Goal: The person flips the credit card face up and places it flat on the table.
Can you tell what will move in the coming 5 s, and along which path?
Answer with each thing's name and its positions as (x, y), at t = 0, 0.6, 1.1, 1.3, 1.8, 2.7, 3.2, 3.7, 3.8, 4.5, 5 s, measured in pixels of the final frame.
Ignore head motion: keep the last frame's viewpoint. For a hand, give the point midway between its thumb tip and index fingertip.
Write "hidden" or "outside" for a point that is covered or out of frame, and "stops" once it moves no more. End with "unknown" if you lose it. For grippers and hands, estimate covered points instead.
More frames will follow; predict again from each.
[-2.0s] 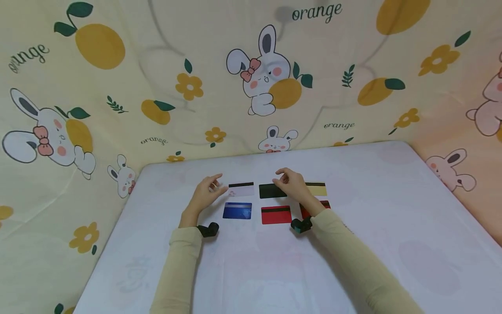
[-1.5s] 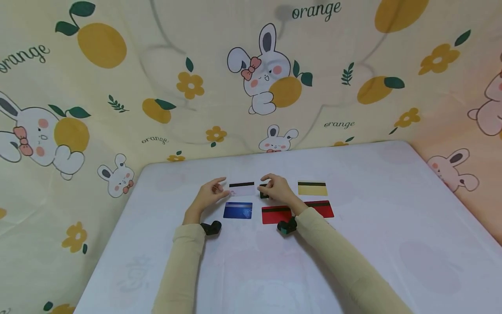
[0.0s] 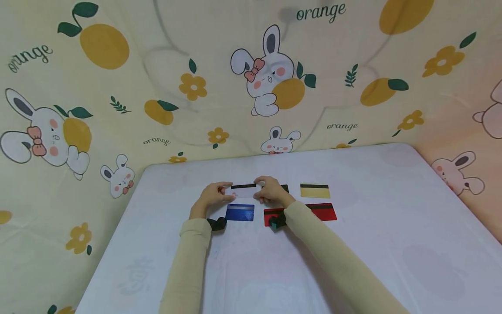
left hand: (238, 191) (239, 190) (238, 189) (236, 189) (235, 191) (234, 190) (236, 192) (235, 193) (235, 193) (244, 192) (249, 193)

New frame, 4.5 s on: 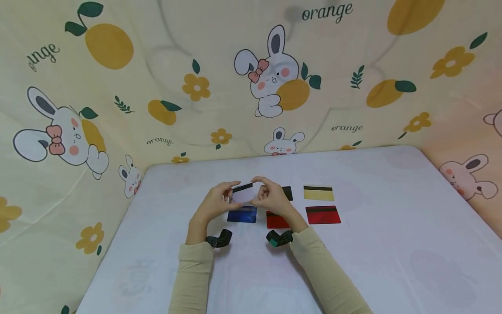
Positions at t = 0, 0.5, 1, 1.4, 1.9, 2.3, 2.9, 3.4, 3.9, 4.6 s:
left hand: (247, 194) (251, 195) (252, 196) (251, 193) (250, 188) (251, 187) (250, 185) (249, 183) (246, 182) (240, 180)

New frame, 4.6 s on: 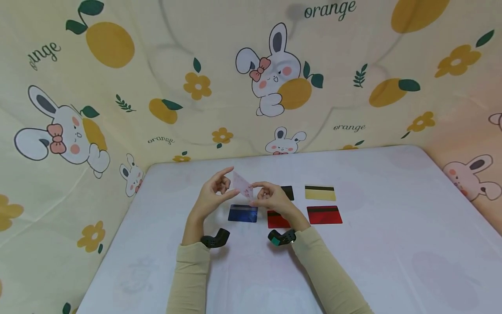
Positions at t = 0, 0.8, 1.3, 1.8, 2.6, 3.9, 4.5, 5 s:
left hand: (241, 180) (241, 183) (239, 184) (240, 186) (242, 187) (242, 194) stops

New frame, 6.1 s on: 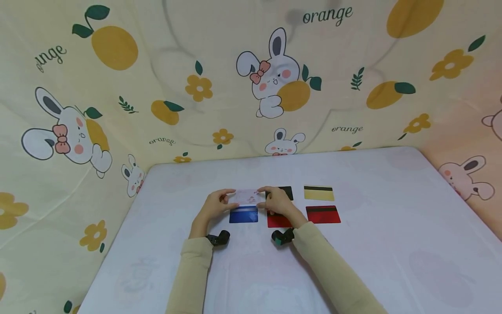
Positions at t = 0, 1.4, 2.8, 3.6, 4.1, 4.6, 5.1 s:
left hand: (242, 197) (238, 214) (239, 216) (237, 212) stops
right hand: (261, 198) (259, 212) (259, 216) (259, 211) (258, 210) (257, 207) (257, 206)

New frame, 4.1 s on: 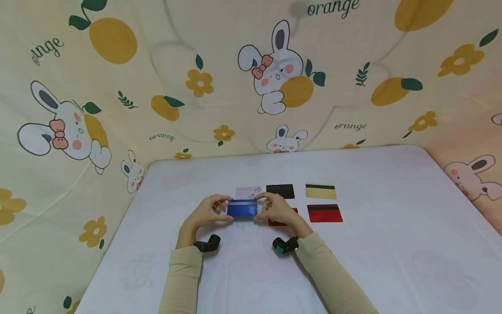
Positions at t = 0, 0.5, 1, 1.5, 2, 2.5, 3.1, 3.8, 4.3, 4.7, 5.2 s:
left hand: (237, 210) (237, 209) (237, 208) (240, 204) (245, 204) (251, 204) (253, 206) (251, 204) (249, 201) (248, 197) (247, 194)

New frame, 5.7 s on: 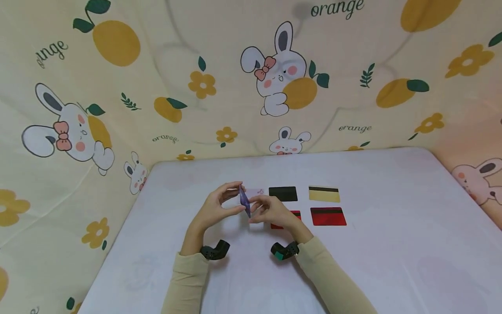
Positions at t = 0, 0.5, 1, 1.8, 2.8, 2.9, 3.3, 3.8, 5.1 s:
blue card: (245, 201) (245, 200) (245, 200) (245, 201) (246, 209) (246, 210) (247, 213) (248, 215) (250, 216)
left hand: (248, 196) (246, 194) (245, 195) (240, 198) (239, 211) (239, 212) (241, 215) (241, 217) (242, 219)
right hand: (254, 211) (256, 209) (257, 209) (261, 207) (264, 212) (264, 212) (265, 214) stops

